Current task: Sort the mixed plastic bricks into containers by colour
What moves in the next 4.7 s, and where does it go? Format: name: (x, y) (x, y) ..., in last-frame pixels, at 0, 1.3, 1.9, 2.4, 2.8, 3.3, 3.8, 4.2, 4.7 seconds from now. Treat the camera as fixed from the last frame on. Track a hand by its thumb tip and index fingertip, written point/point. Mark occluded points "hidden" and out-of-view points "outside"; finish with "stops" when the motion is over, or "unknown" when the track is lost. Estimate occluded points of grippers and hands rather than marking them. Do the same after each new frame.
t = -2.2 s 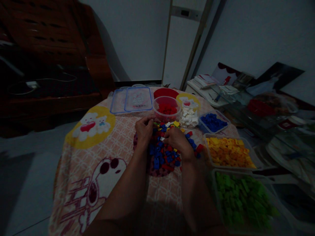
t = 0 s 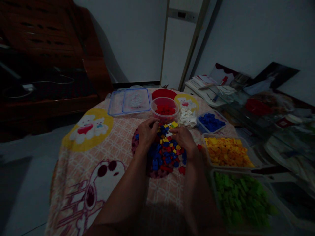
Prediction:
small white brick: (166, 126) (166, 126) (166, 126) (166, 126) (168, 128) (170, 130) (185, 123) hidden hidden
left hand: (156, 123)/(160, 121) (162, 133)/(168, 135) (157, 129)/(164, 128) (163, 130)/(169, 129) (154, 128)/(160, 128) (153, 127)/(160, 124) (158, 128)/(164, 125) stops
right hand: (172, 136)/(168, 132) (174, 134)/(175, 137) (173, 132)/(173, 133) (180, 122)/(178, 121) (171, 133)/(170, 132) (171, 133)/(172, 134) (186, 120)/(187, 116) (173, 137)/(168, 136) (173, 133)/(171, 134)

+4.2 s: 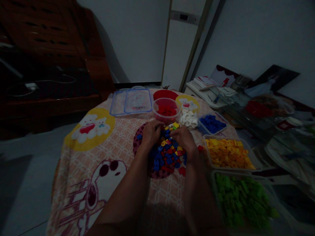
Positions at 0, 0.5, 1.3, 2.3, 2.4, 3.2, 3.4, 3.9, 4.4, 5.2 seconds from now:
long green brick: hidden hidden (176, 130) hidden hidden hidden hidden (174, 143) stops
left hand: (159, 127)/(165, 125) (159, 127)/(165, 125) (159, 127)/(165, 125) (144, 122)/(149, 118) (144, 122)/(149, 118) (146, 123)/(151, 119) (146, 123)/(151, 119) (149, 123)/(155, 119) (165, 131)/(168, 128) (148, 124)/(153, 120)
right hand: (174, 138)/(170, 137) (174, 134)/(172, 134) (178, 132)/(175, 125) (174, 128)/(168, 129) (172, 128)/(167, 131) (171, 132)/(168, 136) (170, 132)/(167, 136) (184, 124)/(179, 120) (179, 127)/(173, 125) (169, 134)/(163, 134)

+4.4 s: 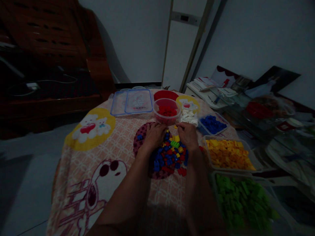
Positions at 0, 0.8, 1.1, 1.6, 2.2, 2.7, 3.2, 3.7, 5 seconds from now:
small green brick: (155, 126) (155, 126) (155, 126) (155, 126) (155, 126) (155, 126) (155, 126) (155, 126) (162, 129)
left hand: (166, 131)/(168, 128) (149, 124)/(153, 120) (146, 123)/(151, 119) (144, 123)/(148, 118) (143, 123)/(148, 119) (144, 123)/(148, 119) (143, 123)/(147, 118) (144, 126)/(148, 123) (158, 127)/(160, 125)
right hand: (179, 128)/(173, 125) (169, 134)/(163, 134) (172, 132)/(164, 132) (181, 124)/(175, 119) (165, 140)/(159, 141) (165, 139)/(160, 137) unknown

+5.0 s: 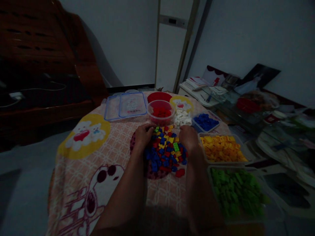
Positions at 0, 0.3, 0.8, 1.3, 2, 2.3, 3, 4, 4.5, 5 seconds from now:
long green brick: (176, 147) (176, 147) (176, 147) (176, 147) (176, 147) (176, 147) (176, 147) (188, 142) (209, 159) hidden
left hand: (153, 128)/(156, 126) (152, 127)/(155, 125) (152, 127)/(155, 125) (166, 130)/(168, 129) (176, 155)/(179, 152) (176, 152)/(179, 153) (174, 132)/(177, 129) (189, 145)/(189, 140) (207, 163)/(210, 156) (182, 137)/(185, 131)
right hand: (182, 132)/(178, 132) (187, 143)/(184, 138) (181, 148)/(184, 140) (192, 166)/(188, 153) (191, 176)/(184, 165) (191, 176)/(184, 165) (191, 176)/(184, 166) (191, 176)/(184, 166) (190, 178)/(183, 165) (191, 185)/(184, 173)

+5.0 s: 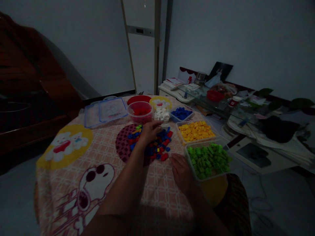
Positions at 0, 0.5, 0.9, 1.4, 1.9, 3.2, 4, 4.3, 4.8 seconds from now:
left hand: (161, 129)/(164, 124) (138, 129)/(140, 126) (140, 130)/(142, 126) (144, 130)/(145, 127) (151, 124)/(151, 121) (168, 131)/(171, 126) (165, 133)/(167, 129) (156, 131)/(158, 130) (156, 133)/(159, 131)
right hand: (175, 166)/(168, 158) (193, 159)/(190, 152) (194, 161)/(191, 157) (190, 166)/(189, 163) (200, 162)/(197, 160) (210, 157)/(208, 155) (209, 157)/(207, 155) (208, 156)/(205, 155) (204, 155)/(200, 155)

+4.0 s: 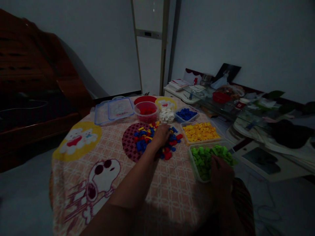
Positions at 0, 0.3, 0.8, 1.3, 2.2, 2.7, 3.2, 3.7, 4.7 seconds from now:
left hand: (169, 133)/(171, 129) (160, 131)/(163, 130) (161, 132)/(163, 131) (163, 132)/(166, 129) (181, 134)/(182, 132) (185, 136)/(187, 132) (187, 135)/(188, 131) (159, 132)/(161, 130) (179, 132)/(182, 128)
right hand: (213, 158)/(211, 157) (212, 158)/(209, 156) (208, 157)/(204, 156) (203, 155)/(202, 154) (202, 155)/(200, 154) (202, 155)/(200, 153) stops

